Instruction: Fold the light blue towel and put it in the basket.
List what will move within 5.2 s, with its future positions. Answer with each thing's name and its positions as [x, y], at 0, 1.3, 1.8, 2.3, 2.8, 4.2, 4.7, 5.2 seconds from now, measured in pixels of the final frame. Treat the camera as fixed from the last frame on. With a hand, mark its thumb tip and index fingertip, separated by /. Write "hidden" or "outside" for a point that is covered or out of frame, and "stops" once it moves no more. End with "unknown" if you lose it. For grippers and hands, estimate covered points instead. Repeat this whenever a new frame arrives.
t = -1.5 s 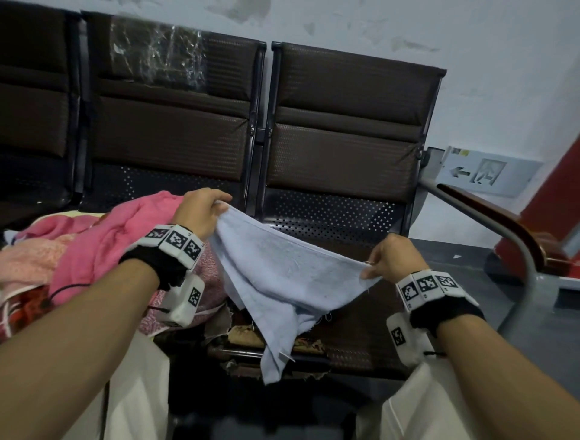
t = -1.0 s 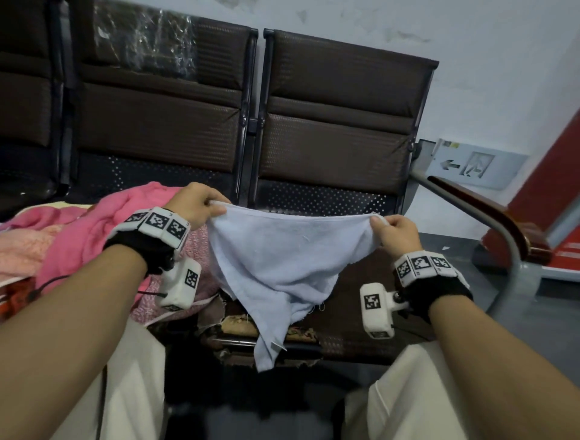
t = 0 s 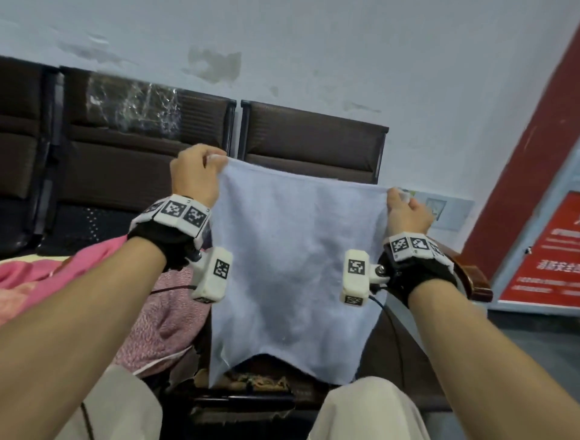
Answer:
light blue towel: [295, 268] [263, 312] [269, 318] [266, 317] [258, 317] [262, 271] [277, 276] [280, 345]
left hand: [219, 157]/[225, 154] [242, 237]/[249, 237] [264, 255]/[270, 254] [261, 254]/[268, 254] [231, 245]/[244, 248] [242, 183]/[236, 185] [251, 252]/[250, 257] [255, 307]/[260, 307]
right hand: [391, 192]/[386, 207] [274, 244]/[274, 250] [266, 261]/[269, 261] [264, 262]/[273, 259] [281, 282]/[278, 276] [298, 183]/[299, 181] [302, 259]/[306, 261] [308, 316]/[313, 323]

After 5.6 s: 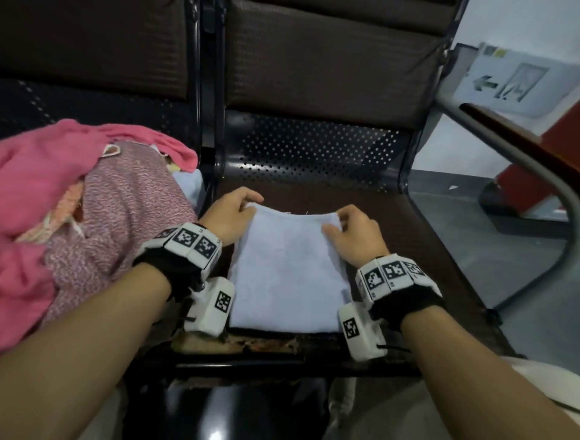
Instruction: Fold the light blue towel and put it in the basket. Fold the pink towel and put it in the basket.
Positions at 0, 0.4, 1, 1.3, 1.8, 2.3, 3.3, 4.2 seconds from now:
light blue towel: [290, 270] [286, 277] [294, 308] [292, 282] [287, 262] [318, 258] outside outside
left hand: [252, 206]/[262, 200] [261, 270]/[272, 265] [247, 305]/[259, 299] [247, 250]/[241, 264] [247, 240]/[245, 232] [309, 262]/[278, 162] outside outside
right hand: [325, 223]/[333, 219] [299, 324]/[300, 291] [326, 330]/[328, 299] [337, 278]/[341, 263] [320, 249]/[340, 272] [328, 224]/[344, 197] outside outside

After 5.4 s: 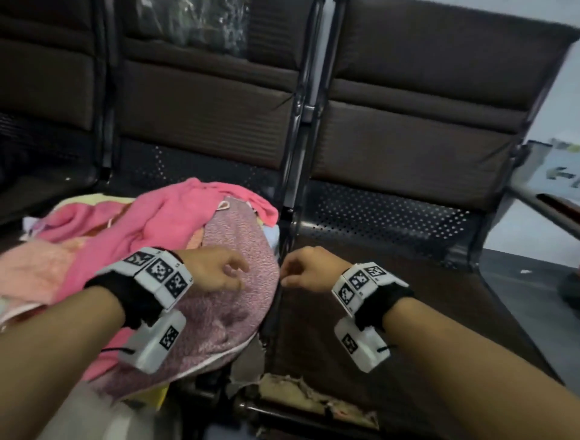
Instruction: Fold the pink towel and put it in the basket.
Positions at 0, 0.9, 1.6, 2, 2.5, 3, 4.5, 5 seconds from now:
pink towel: [145, 231] [146, 231] [295, 275] [379, 249] [328, 303] [318, 295] [324, 325] [333, 330]
left hand: [244, 287]/[247, 271] [233, 234]/[237, 235] [345, 214]/[358, 219] [380, 191]/[379, 180] [325, 235]/[326, 243] [327, 223]/[326, 226] [303, 306]/[305, 306] [317, 316]/[309, 311]
right hand: [282, 283]/[282, 279] [260, 265]/[261, 216] [346, 271]/[334, 271] [447, 170]/[442, 188] [365, 286]/[378, 277] [375, 286]/[372, 296] [358, 324]/[374, 326] [356, 286]/[355, 278]

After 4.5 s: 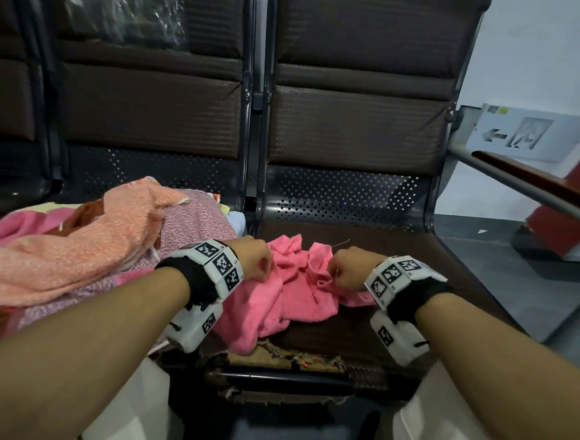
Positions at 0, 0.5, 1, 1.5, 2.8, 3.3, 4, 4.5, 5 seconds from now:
pink towel: [285, 290] [294, 292] [292, 270] [287, 256] [307, 271] [320, 270] [295, 258] [281, 279] [284, 286]
left hand: [266, 277]/[268, 277] [280, 284]/[271, 280] [294, 202]/[301, 201] [276, 202]/[275, 193] [272, 178]/[280, 179] [310, 199]/[319, 205] [252, 187]/[265, 190] [189, 172]/[204, 199] [206, 195]/[214, 200]
right hand: [317, 284]/[335, 285] [311, 249]/[311, 243] [297, 227]/[283, 219] [317, 186]/[325, 205] [331, 224]/[324, 225] [316, 204]/[325, 211] [312, 247]/[328, 255] [356, 295]/[373, 282] [391, 259]/[390, 252]

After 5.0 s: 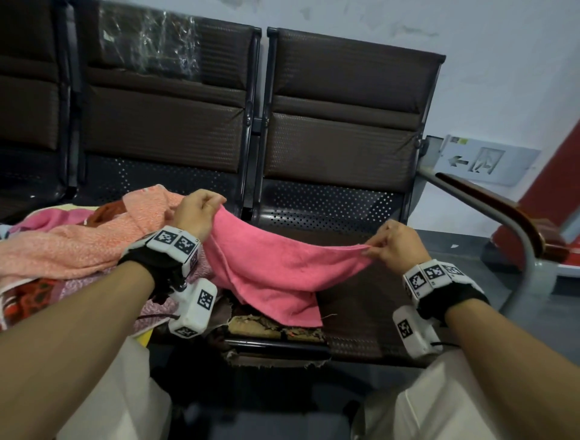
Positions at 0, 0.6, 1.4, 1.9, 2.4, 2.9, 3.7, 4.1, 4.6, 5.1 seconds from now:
pink towel: [276, 270] [289, 272] [314, 219] [303, 251] [292, 255] [296, 256] [297, 258] [282, 253] [283, 260] [310, 211]
left hand: [217, 195]/[223, 200] [234, 232]/[234, 222] [224, 115]/[221, 123] [230, 166]/[236, 182] [269, 190]/[273, 194] [294, 199]/[298, 197] [286, 205]/[296, 201] [253, 189]/[267, 190] [274, 220]/[278, 209] [284, 138]/[276, 145]
right hand: [362, 251]/[362, 246] [378, 249]/[386, 250] [434, 144]/[437, 147] [382, 207]/[382, 205] [317, 213]/[309, 201] [299, 211]/[302, 212] [295, 212]/[304, 219] [301, 234]/[306, 212] [317, 230]/[329, 231] [359, 127]/[359, 128]

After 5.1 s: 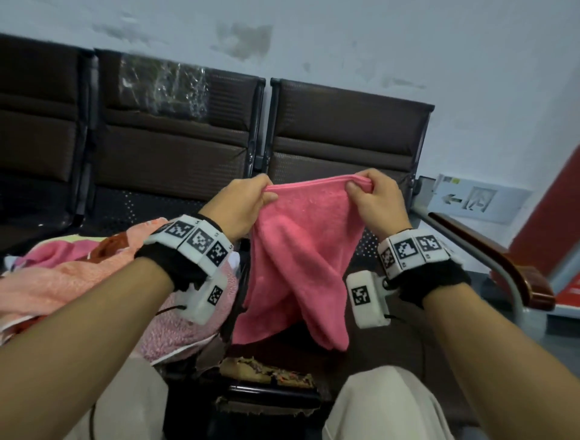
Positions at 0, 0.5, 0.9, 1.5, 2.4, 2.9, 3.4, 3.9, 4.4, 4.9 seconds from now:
pink towel: [301, 259] [312, 241] [323, 268] [311, 327] [309, 319] [307, 330] [304, 319] [302, 329] [318, 277] [515, 330]
left hand: [278, 192]/[270, 197] [285, 153]/[283, 160] [284, 232]/[291, 231] [283, 282]/[286, 282] [291, 352]/[296, 323] [276, 316]/[275, 319] [275, 298]/[275, 296] [273, 322]/[274, 315] [328, 288]/[326, 266] [467, 315]/[446, 312]
right hand: [347, 182]/[347, 183] [363, 154]/[364, 167] [366, 248]/[365, 251] [346, 293]/[349, 302] [345, 340]/[330, 335] [339, 346]/[342, 339] [330, 309]/[334, 307] [320, 306]/[328, 310] [330, 248]/[340, 229] outside

